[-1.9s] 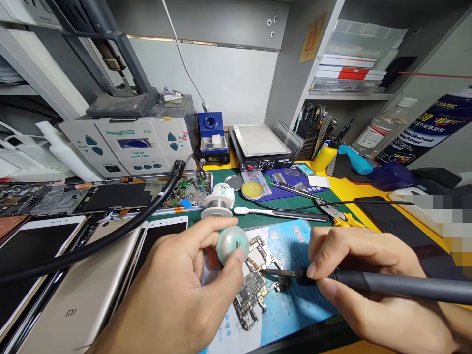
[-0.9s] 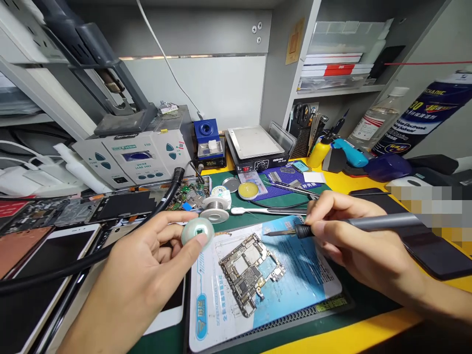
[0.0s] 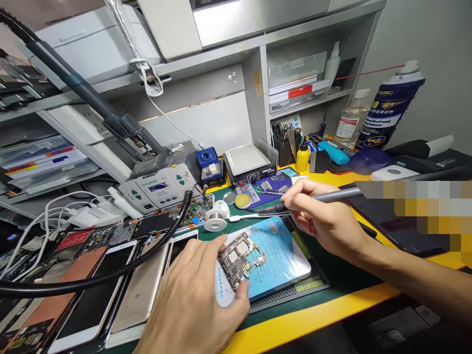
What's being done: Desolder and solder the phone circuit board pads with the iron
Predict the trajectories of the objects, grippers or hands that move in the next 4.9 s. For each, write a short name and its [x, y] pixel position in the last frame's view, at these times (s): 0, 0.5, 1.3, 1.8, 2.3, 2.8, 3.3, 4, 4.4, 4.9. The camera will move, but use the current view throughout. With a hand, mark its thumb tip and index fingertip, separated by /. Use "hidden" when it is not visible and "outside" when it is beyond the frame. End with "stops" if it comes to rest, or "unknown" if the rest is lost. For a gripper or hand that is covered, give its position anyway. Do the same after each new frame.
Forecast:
soldering iron with dark grey handle: [310, 202] [332, 188] [330, 188] [325, 187] [324, 188] [310, 193] [305, 193] [304, 193] [296, 195] [283, 197]
green desoldering wick spool: hidden hidden hidden hidden hidden [204, 252] [202, 254] [217, 238] [227, 227] [228, 224]
phone circuit board: [240, 259] [200, 241] [212, 261] [246, 258] [246, 257] [242, 258] stops
left hand: [237, 275]/[229, 241] [181, 240]/[212, 245] [184, 257]/[228, 265] [232, 283]/[232, 249] [256, 273]/[247, 234] [215, 268]/[216, 245] [210, 256]/[204, 251] unknown
right hand: [282, 201]/[291, 206] [288, 185]/[300, 198] [286, 188]/[297, 200] [289, 191]/[297, 195] [287, 192]/[300, 198] [275, 202]/[280, 205] [274, 199]/[278, 204] [269, 196]/[269, 204] [267, 219]/[278, 223] [260, 221]/[265, 225]

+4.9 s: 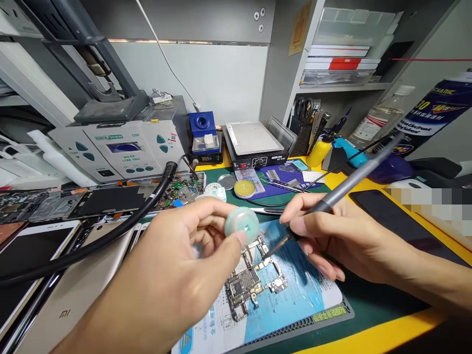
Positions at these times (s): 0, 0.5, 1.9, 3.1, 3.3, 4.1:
soldering iron with dark grey handle: [333, 198] [354, 250] [359, 279] [360, 283] [362, 284] [365, 280]
green desoldering wick spool: [242, 226] [244, 228] [245, 230] stops
left hand: [249, 230]/[248, 240] [245, 233]/[248, 237] [244, 234]/[250, 240] [250, 239]/[256, 252] stops
right hand: [287, 226]/[293, 232] [296, 256]/[300, 264] [303, 266]/[300, 281] [299, 265]/[302, 285] [300, 268]/[302, 287] [301, 268]/[313, 281]

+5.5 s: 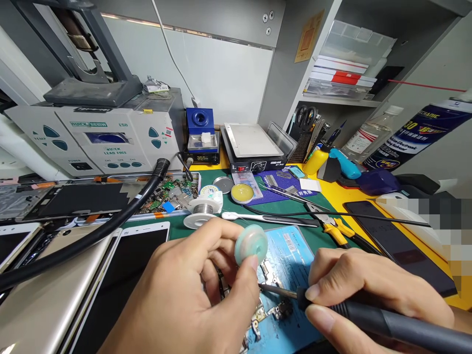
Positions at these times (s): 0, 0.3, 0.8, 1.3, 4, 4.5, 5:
soldering iron with dark grey handle: [376, 321] [376, 324] [374, 325] [371, 328] [366, 264] [364, 282] [372, 288]
green desoldering wick spool: [251, 246] [251, 247] [251, 246] [251, 245] [228, 287] [225, 282] [222, 278]
left hand: [249, 250]/[259, 259] [247, 255]/[258, 265] [249, 253]/[255, 266] [247, 253]/[256, 261] [219, 281]/[206, 313] unknown
right hand: [304, 300]/[320, 316] [312, 306]/[325, 329] [311, 302]/[324, 324] [302, 316]/[322, 326] [300, 275]/[306, 282] [301, 280]/[306, 290] [302, 283]/[309, 294]

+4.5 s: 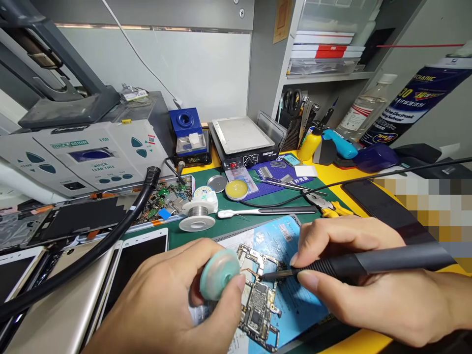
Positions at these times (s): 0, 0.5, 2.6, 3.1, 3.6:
soldering iron with dark grey handle: [358, 265] [365, 269] [370, 266] [371, 266] [371, 274]
right hand: [297, 268]/[302, 278] [298, 271]/[304, 282] [304, 271]/[314, 284] [299, 268]/[307, 281] [299, 272]/[308, 283]

